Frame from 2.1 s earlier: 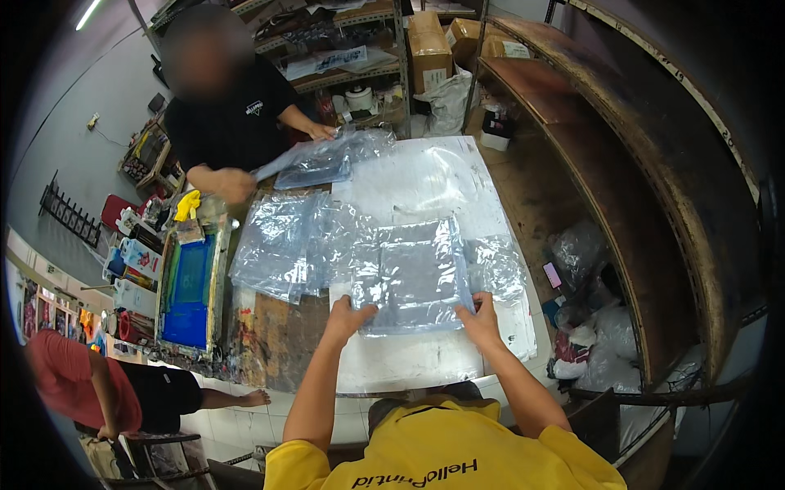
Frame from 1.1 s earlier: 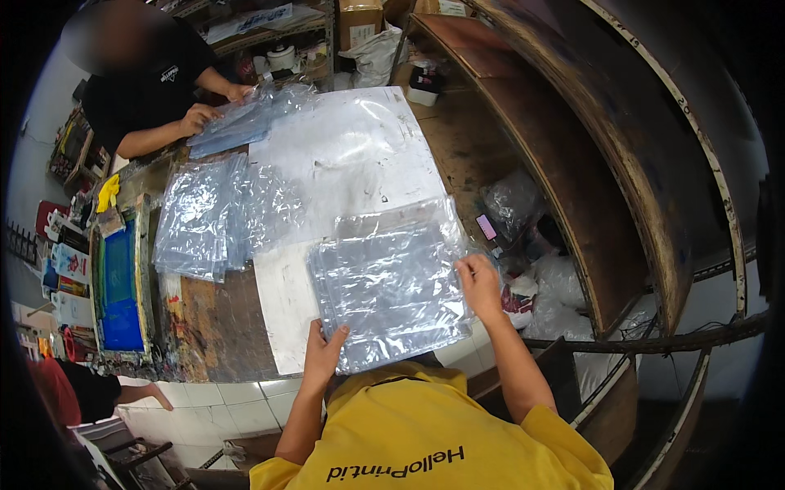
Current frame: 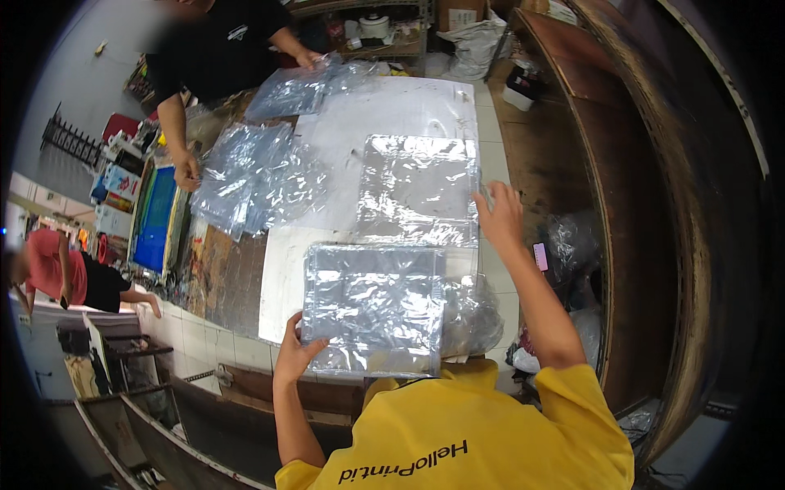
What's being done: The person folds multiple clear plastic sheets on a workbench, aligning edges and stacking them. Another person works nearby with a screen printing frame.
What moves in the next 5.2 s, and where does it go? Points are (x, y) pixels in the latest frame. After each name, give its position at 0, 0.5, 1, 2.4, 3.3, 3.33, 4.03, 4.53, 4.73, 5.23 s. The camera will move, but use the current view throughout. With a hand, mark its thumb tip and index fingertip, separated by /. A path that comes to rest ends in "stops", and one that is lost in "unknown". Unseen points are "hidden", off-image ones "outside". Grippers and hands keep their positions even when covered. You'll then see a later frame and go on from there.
clear plastic bag: hidden hidden (399, 306) (401, 172) (401, 172) (401, 172) hidden hidden hidden hidden
clear plastic bag: hidden hidden hidden hidden (451, 281) (457, 280) (422, 166) (413, 164) (412, 164) (423, 165)
thin clear plastic strip: hidden hidden hidden hidden hidden hidden hidden (488, 172) (496, 173) (513, 172)
left hand: (327, 340)/(303, 313) (329, 329)/(309, 312) (360, 306)/(334, 276) (325, 288)/(302, 270) (382, 300)/(364, 274) (385, 297)/(369, 269) (359, 199)/(363, 204) (354, 202)/(354, 209) stops
right hand: (474, 200)/(488, 189) (441, 297)/(456, 289) (461, 293)/(468, 281) (440, 298)/(449, 280) (487, 280)/(504, 261) (492, 281)/(509, 259) (496, 152)/(502, 152) (494, 178)/(499, 173) (506, 177)/(507, 173) (527, 176)/(527, 166)

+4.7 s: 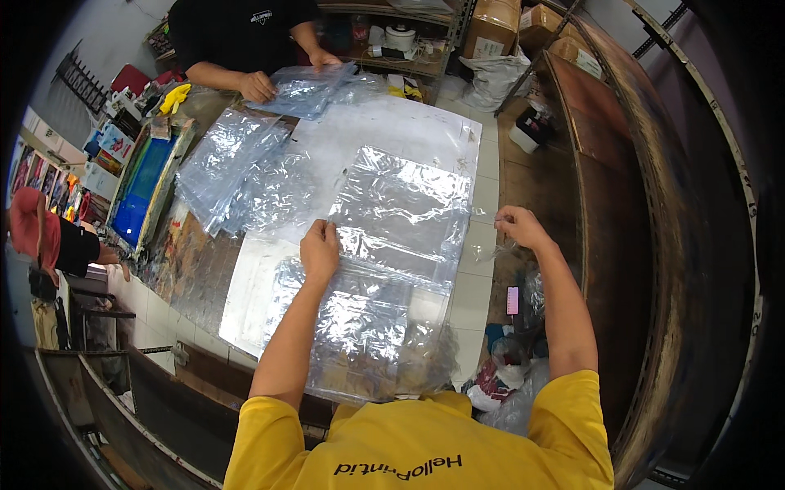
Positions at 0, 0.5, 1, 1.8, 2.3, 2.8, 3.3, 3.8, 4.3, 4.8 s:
clear plastic bag: (401, 217) (412, 222) (379, 251) (379, 251) (379, 251) (379, 251) hidden hidden hidden hidden
clear plastic bag: hidden hidden hidden hidden (353, 336) (407, 307) (405, 217) stops
thin clear plastic strip: (486, 220) (504, 223) hidden hidden hidden hidden hidden hidden hidden hidden
left hand: (332, 223)/(331, 228) (338, 222)/(334, 224) (302, 287)/(279, 268) (282, 323)/(266, 314) (294, 328)/(277, 313) (344, 306)/(344, 278) (346, 206)/(337, 197) (286, 326)/(265, 314) (272, 329)/(268, 326) (272, 338)/(269, 332)
right hand: (495, 226)/(498, 222) (516, 230)/(519, 220) (503, 246)/(510, 233) (405, 338)/(408, 321) (402, 351)/(409, 346) (455, 340)/(449, 336) (475, 205)/(482, 208) (417, 304)/(426, 284) (392, 331)/(409, 297) (385, 318)/(396, 305)

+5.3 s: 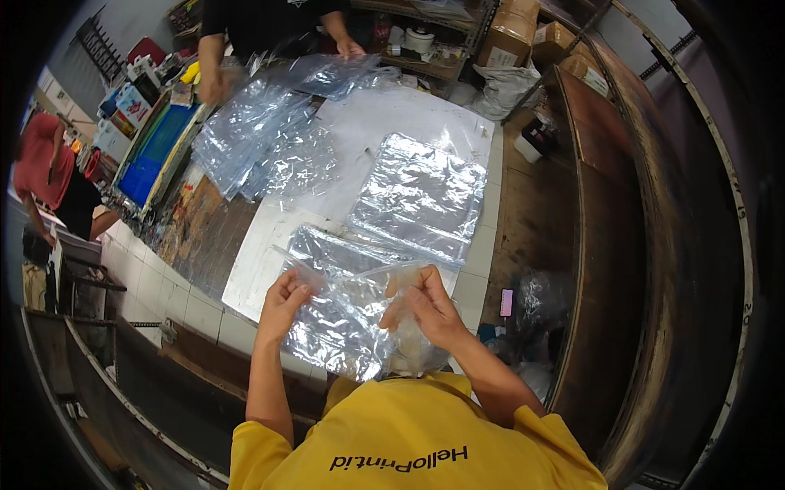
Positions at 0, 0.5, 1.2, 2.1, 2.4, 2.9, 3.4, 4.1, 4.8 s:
clear plastic bag: (347, 306) (365, 300) (424, 200) stops
left hand: (305, 284)/(301, 274) (300, 275)/(308, 280) (367, 213)/(356, 201) (364, 216)/(354, 209) (370, 221)/(356, 211) (305, 263)/(291, 246) (287, 274)/(283, 272) (318, 288)/(320, 268) (321, 307)/(333, 280)
right hand: (407, 296)/(405, 288) (427, 315)/(427, 306) (486, 190)/(488, 197) (460, 214)/(475, 184) (428, 266)/(433, 230) (419, 275)/(429, 244) (408, 274)/(414, 270) (377, 336)/(366, 324) (374, 358)/(371, 352)

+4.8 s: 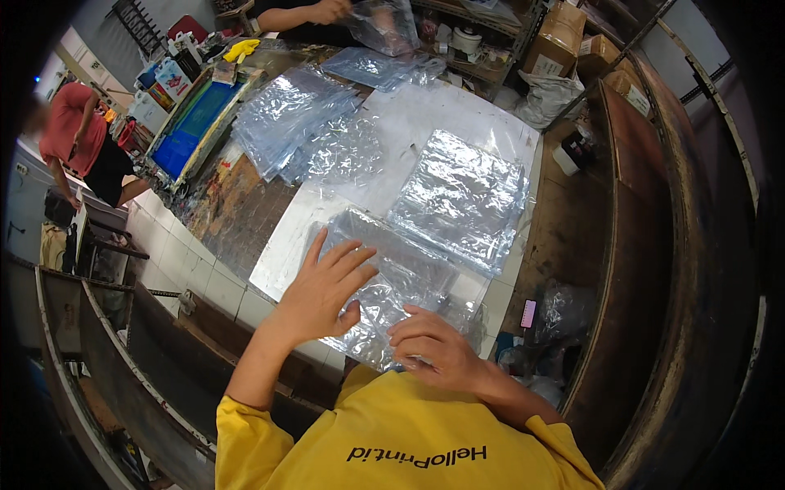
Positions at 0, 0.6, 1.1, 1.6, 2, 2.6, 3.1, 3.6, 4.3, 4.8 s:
clear plastic bag: (380, 289) (375, 290) (366, 291) (400, 257) (460, 179) (462, 195) (462, 195) (462, 195) (462, 195) hidden
clear plastic bag: hidden hidden hidden hidden hidden hidden hidden (381, 291) (369, 286) (462, 188)
thin clear plastic strip: hidden hidden hidden hidden (559, 227) (549, 244) hidden hidden hidden hidden
left hand: (354, 299)/(370, 274) (332, 300)/(337, 297) (299, 272)/(310, 256) (316, 213)/(324, 225) (385, 138)/(391, 150) (400, 175)/(392, 154) (351, 248)/(343, 215) (314, 237)/(317, 235) (279, 211)/(285, 211) (406, 136)/(395, 120)
right hand: (401, 356)/(399, 350) (410, 330)/(438, 268) (437, 297)/(434, 288) (493, 296)/(490, 297) (581, 247)/(580, 248) (558, 234)/(563, 229) (438, 276)/(446, 264) (449, 270)/(457, 255) (484, 320)/(483, 321) (561, 219)/(563, 212)

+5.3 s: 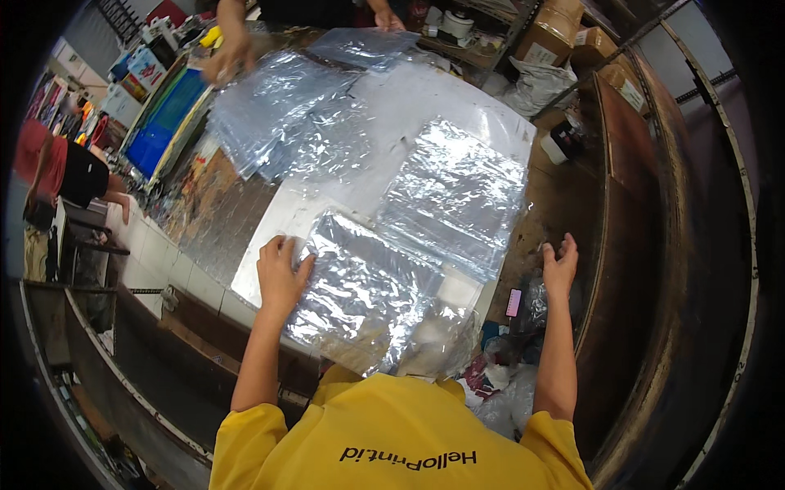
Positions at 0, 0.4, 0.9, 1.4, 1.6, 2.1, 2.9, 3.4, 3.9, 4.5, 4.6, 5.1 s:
clear plastic bag: hidden (360, 298) (365, 299) (368, 301) (365, 304) (345, 294) (458, 166) (462, 184) (467, 185) (466, 195) stops
thin clear plastic strip: hidden hidden hidden hidden hidden hidden (577, 225) (531, 243) (532, 207) (556, 209) (558, 213) (540, 226)
left hand: (309, 258)/(292, 239) (299, 253)/(298, 250) (339, 273)/(334, 228) (305, 241)/(303, 229) (298, 242)/(297, 236) (240, 213)/(243, 217) (361, 88)/(360, 94) (408, 169)/(397, 139) (419, 165)/(413, 147) (402, 154)/(401, 149) (400, 158)/(399, 155) (387, 195)/(383, 184)
right hand: (545, 246)/(556, 235) (432, 283)/(443, 269) (421, 328)/(423, 324) (455, 304)/(460, 300) (457, 293)/(465, 290) (408, 341)/(405, 331) (605, 258)/(599, 250) (544, 234)/(545, 231) (537, 218)/(538, 211) (572, 218)/(574, 211) (576, 221)/(578, 213) (553, 234)/(559, 226)

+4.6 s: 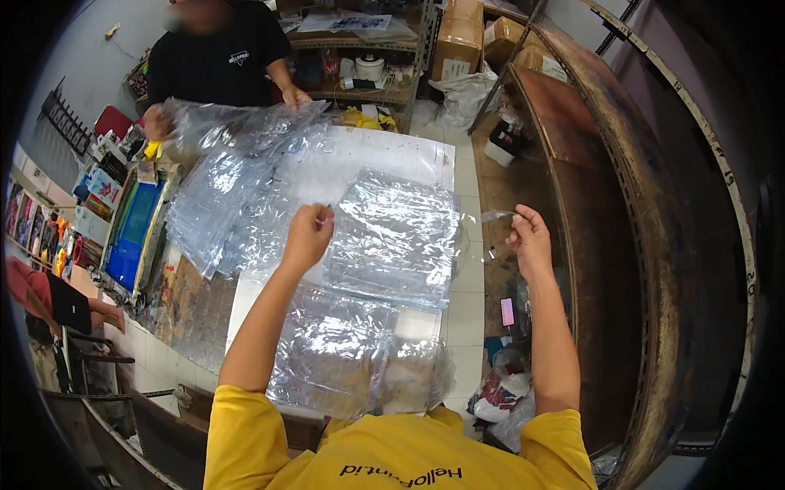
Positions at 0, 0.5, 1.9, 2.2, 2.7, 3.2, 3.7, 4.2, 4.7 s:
clear plastic bag: hidden hidden (322, 336) (333, 340) (390, 239) (391, 237) (391, 237) (391, 237) hidden
clear plastic bag: hidden hidden hidden hidden hidden hidden (320, 390) (313, 366) (389, 238)
thin clear plastic strip: (495, 217) (485, 235) hidden hidden hidden hidden hidden hidden hidden
left hand: (329, 221)/(328, 218) (328, 257)/(321, 248) (234, 307)/(240, 309) (250, 319)/(252, 310) (309, 370)/(290, 349) (264, 360)/(256, 357) (259, 443)/(258, 438) (218, 392)/(209, 356) (323, 224)/(317, 215)
right hand: (515, 218)/(517, 209) (499, 238)/(505, 227) (400, 363)/(398, 364) (398, 346)/(392, 349) (445, 224)/(450, 230) (440, 229)/(451, 206) (387, 341)/(366, 292) (428, 364)/(417, 366) (460, 215)/(467, 222)

